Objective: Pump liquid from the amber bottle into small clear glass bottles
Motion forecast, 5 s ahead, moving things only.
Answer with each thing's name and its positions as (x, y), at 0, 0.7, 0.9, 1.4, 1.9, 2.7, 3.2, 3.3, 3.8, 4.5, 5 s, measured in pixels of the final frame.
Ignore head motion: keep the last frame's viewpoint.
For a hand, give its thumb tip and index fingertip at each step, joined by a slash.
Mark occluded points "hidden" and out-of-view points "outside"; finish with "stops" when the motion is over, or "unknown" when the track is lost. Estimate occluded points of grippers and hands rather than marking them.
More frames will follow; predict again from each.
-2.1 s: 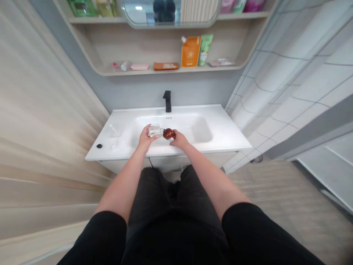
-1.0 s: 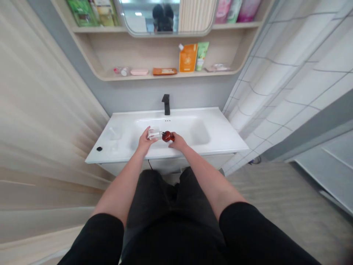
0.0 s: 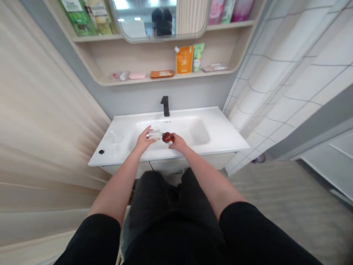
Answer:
small clear glass bottle: (154, 135) (155, 135) (155, 134) (155, 133) (156, 131) (159, 127) (162, 123) (163, 123) (167, 121) (170, 120) (172, 118)
left hand: (158, 140)/(152, 127) (158, 139)/(152, 125) (158, 138)/(153, 124) (158, 138)/(154, 123) (159, 137)/(155, 121) (160, 134)/(159, 117) (161, 132)/(163, 115) (161, 132)/(164, 115) (163, 130)/(170, 114) (165, 127)/(174, 113) (168, 127)/(176, 115)

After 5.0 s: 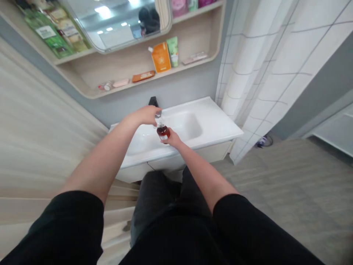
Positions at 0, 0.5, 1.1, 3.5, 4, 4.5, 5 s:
amber bottle with white label: (163, 132) (164, 133) (164, 132) (216, 120) stops
small clear glass bottle: (159, 118) (160, 118) (161, 117) (144, 138) (159, 139) (162, 141) (163, 139)
white pump head with tube: (115, 156) (115, 156) (115, 156) (115, 156) (115, 156) (111, 156) (135, 143)
left hand: (156, 127)/(163, 114) (156, 125)/(164, 114) (158, 125)/(164, 114) (147, 142)/(141, 137) (164, 145)/(156, 137) (114, 153)/(110, 153) (138, 145)/(134, 141)
right hand: (160, 142)/(164, 131) (161, 141)/(164, 131) (161, 141)/(165, 131) (227, 119)/(233, 117) (156, 144)/(158, 133) (158, 148)/(163, 140) (159, 148)/(163, 138)

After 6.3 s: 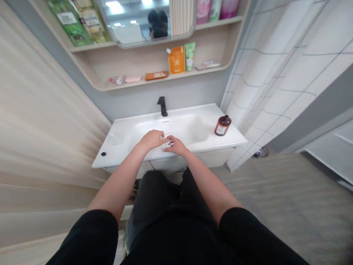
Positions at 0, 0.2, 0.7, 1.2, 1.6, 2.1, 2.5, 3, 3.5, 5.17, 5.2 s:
small clear glass bottle: (168, 143) (167, 143) (167, 144) (167, 144) (168, 145) (166, 144) (165, 147) (161, 144) (160, 146) (111, 140) (111, 140)
white pump head with tube: (164, 138) (165, 138) (165, 141) (164, 137) (166, 142) (164, 140) (164, 142) (162, 141) (161, 143) (109, 135) (109, 135)
left hand: (165, 140)/(165, 138) (165, 143)/(169, 135) (163, 147)/(169, 142) (167, 141)/(166, 136) (165, 147)/(170, 142) (165, 146)/(167, 139) (167, 143)/(166, 144) (168, 148)/(165, 140) (166, 151)/(164, 142) (108, 153)/(100, 150) (109, 153)/(101, 150)

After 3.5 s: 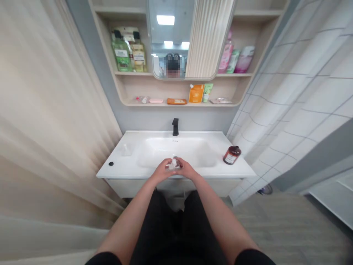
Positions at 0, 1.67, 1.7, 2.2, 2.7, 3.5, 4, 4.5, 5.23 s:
amber bottle with white label: (232, 155) (232, 155) (232, 155) (232, 155) (230, 156) (192, 193) (191, 194) (191, 194) (186, 202)
small clear glass bottle: (173, 166) (126, 151) stops
white pump head with tube: (174, 162) (125, 146) stops
black bottle cap: (111, 163) (111, 163) (111, 163) (118, 164) (152, 168) (195, 190) (192, 189) (192, 189) (185, 194)
left hand: (176, 171)/(174, 161) (116, 163)/(108, 159) (116, 163)/(109, 159) (123, 165)/(120, 164) (155, 170)/(149, 168) (196, 191)/(191, 186) (199, 190)/(190, 188) (197, 189)/(192, 189) (189, 201)/(187, 180)
right hand: (172, 173)/(172, 160) (173, 169)/(173, 164) (173, 169)/(173, 164) (227, 159)/(239, 158) (222, 156)/(231, 152) (180, 208)/(188, 179) (180, 207)/(189, 181) (180, 206)/(189, 182) (177, 218)/(184, 186)

